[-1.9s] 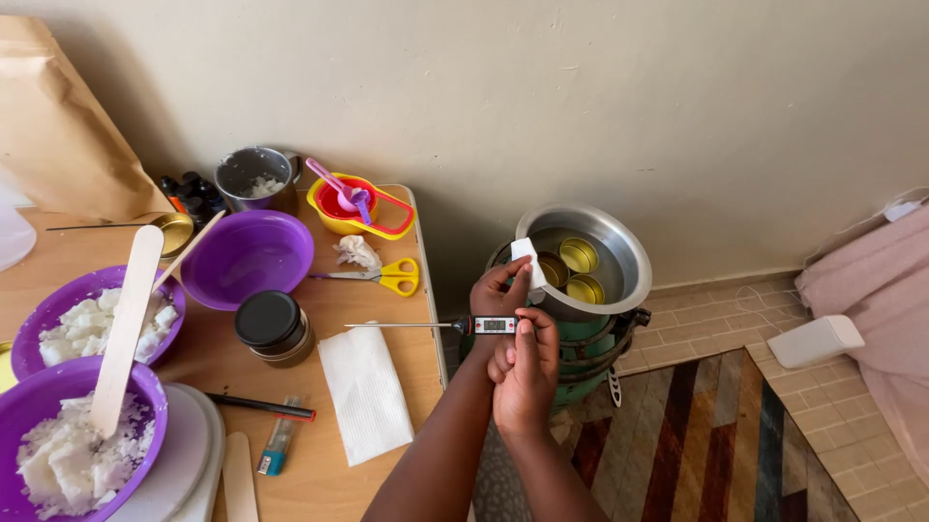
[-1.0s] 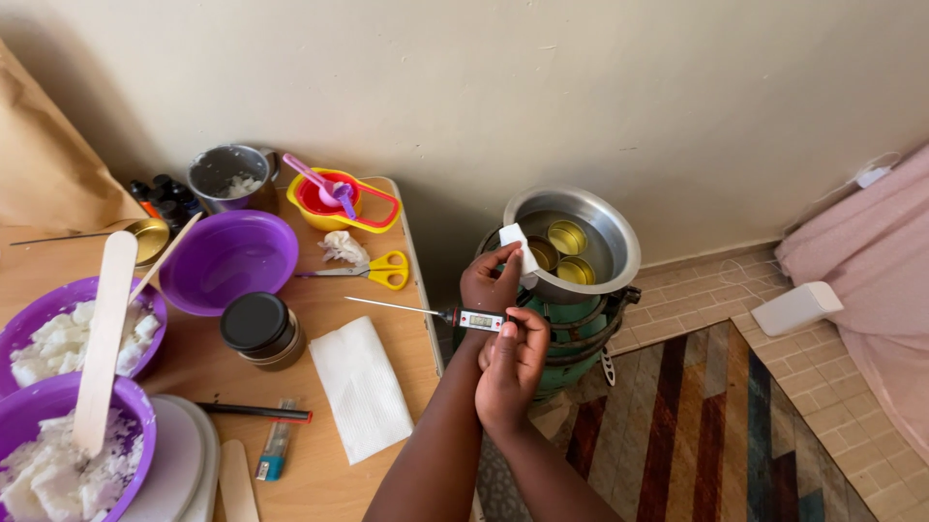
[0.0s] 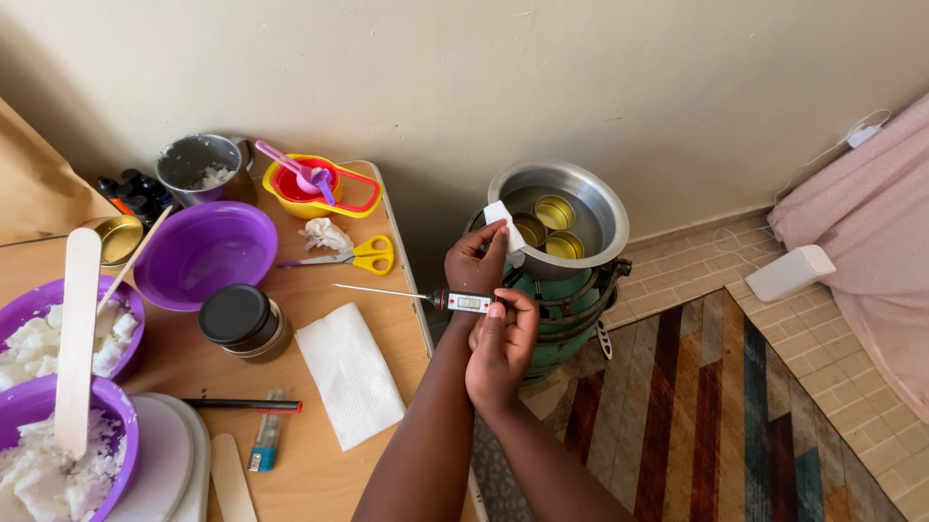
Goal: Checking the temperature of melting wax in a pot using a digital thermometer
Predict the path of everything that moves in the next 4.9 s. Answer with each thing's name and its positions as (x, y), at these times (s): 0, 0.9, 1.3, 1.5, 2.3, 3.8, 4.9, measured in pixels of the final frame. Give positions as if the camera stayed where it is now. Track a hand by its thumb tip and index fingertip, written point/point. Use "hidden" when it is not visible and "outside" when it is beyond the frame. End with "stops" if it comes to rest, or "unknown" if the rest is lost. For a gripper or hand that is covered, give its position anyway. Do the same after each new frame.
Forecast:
digital probe thermometer: (449, 300) (452, 306) (627, 274) (632, 255) (611, 245) stops
right hand: (500, 306)/(497, 293) (505, 314)/(498, 304) (679, 304)/(676, 295) (680, 280)/(688, 271) (658, 251)/(662, 242) stops

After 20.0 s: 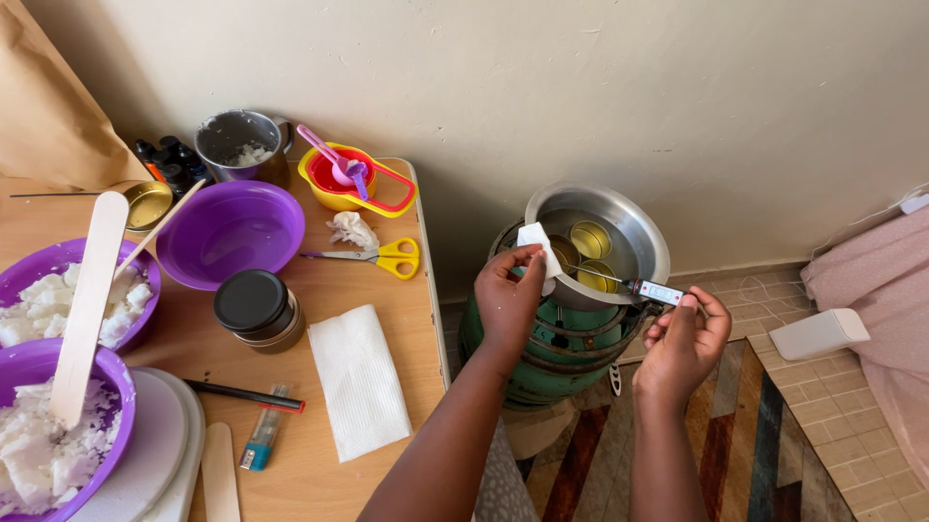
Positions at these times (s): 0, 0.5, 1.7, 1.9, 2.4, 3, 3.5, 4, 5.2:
digital probe thermometer: (642, 289) (640, 288) (639, 287) (638, 286) (641, 287) (643, 287) (691, 285) stops
right hand: (693, 302)/(698, 292) (691, 301)/(697, 293) (689, 298)/(696, 291) (689, 299)/(694, 290) (691, 301)/(696, 291) (694, 300)/(699, 291) (743, 309)/(750, 303) (728, 298)/(736, 291) (733, 300)/(742, 293)

